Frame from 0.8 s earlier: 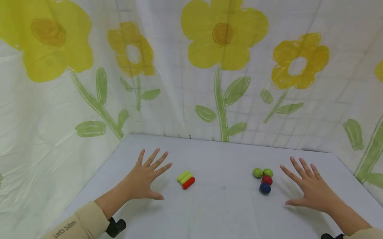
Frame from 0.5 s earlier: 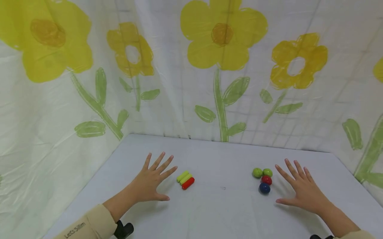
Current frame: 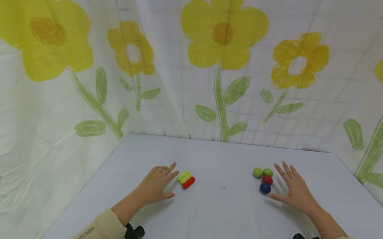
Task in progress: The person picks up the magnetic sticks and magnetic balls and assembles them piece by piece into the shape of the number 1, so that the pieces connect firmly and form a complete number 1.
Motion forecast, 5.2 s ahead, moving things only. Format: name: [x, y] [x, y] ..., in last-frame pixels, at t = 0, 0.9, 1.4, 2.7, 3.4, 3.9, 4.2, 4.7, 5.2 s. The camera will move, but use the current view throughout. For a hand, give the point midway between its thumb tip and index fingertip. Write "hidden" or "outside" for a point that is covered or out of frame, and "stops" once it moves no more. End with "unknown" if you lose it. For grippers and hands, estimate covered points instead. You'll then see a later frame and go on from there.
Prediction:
red magnetic stick: [189, 183] [189, 183] [189, 182] [192, 187] [197, 187] [207, 186] [213, 191] [221, 194] [224, 194]
dark blue magnetic ball: [265, 188] [265, 188] [265, 187] [264, 189] [257, 190] [249, 188] [245, 185] [240, 182] [232, 180]
left hand: [175, 184] [185, 185] [186, 186] [188, 189] [193, 189] [203, 191] [210, 192] [218, 195] [221, 195]
right hand: [270, 179] [264, 185] [263, 189] [262, 190] [255, 192] [247, 189] [243, 186] [238, 183] [230, 181]

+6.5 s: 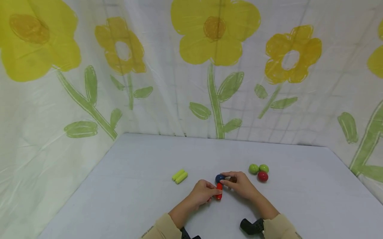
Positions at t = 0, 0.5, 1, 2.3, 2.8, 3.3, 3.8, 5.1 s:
red magnetic ball: [263, 177] [263, 177] [263, 177] [262, 176] [262, 177] [261, 178] [256, 182] [234, 197]
right hand: [218, 179] [218, 179] [224, 176] [261, 175] [260, 176] [259, 177] [254, 181] [232, 196]

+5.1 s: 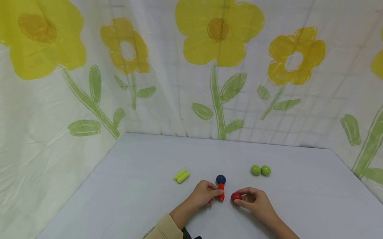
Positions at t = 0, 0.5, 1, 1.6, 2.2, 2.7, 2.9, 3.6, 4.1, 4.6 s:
red magnetic ball: [236, 198] [230, 202] [224, 206] [222, 205] stops
left hand: [220, 193] [220, 193] [220, 192] [220, 193] [220, 193] [219, 191] [218, 191] [202, 185] [189, 179] [181, 178]
right hand: [234, 197] [226, 201] [222, 204] stops

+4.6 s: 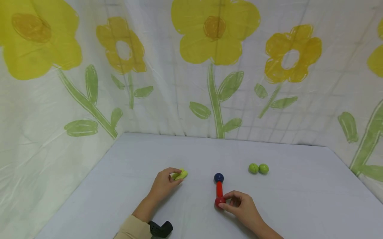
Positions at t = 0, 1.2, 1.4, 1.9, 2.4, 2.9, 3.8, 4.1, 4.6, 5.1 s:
red magnetic stick: [219, 190] [219, 190] [219, 190] [219, 190] [219, 190] [219, 187] [216, 178] [215, 175] stops
dark blue magnetic ball: [219, 178] [219, 178] [219, 178] [219, 178] [219, 178] [219, 176] [216, 167] [215, 165] stops
red magnetic ball: [220, 202] [220, 202] [220, 202] [220, 202] [220, 202] [220, 200] [217, 189] [216, 185] stops
yellow-green magnetic stick: [181, 176] [182, 178] [182, 178] [183, 178] [183, 179] [190, 178] [198, 185] [203, 189] [205, 192] [207, 195]
left hand: [179, 177] [179, 180] [179, 180] [180, 180] [181, 180] [187, 180] [198, 185] [202, 189] [205, 192] [207, 196]
right hand: [219, 202] [219, 202] [219, 202] [219, 202] [219, 201] [219, 199] [216, 189] [215, 184] stops

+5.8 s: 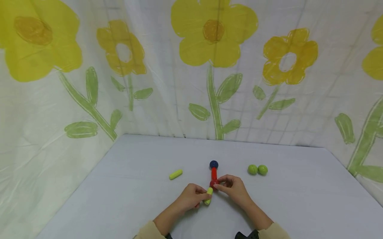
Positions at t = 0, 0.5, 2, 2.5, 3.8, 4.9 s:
right hand: [213, 184] [213, 184] [213, 184] [213, 184] [244, 166] [250, 170]

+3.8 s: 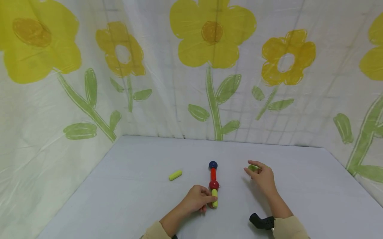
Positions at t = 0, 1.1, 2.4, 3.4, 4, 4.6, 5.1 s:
green magnetic ball: [252, 169] [250, 171] [246, 175] [233, 199] [220, 213] [215, 212] [215, 212]
right hand: [244, 166] [249, 170] [244, 175] [231, 198] [218, 211] [214, 211] [213, 211]

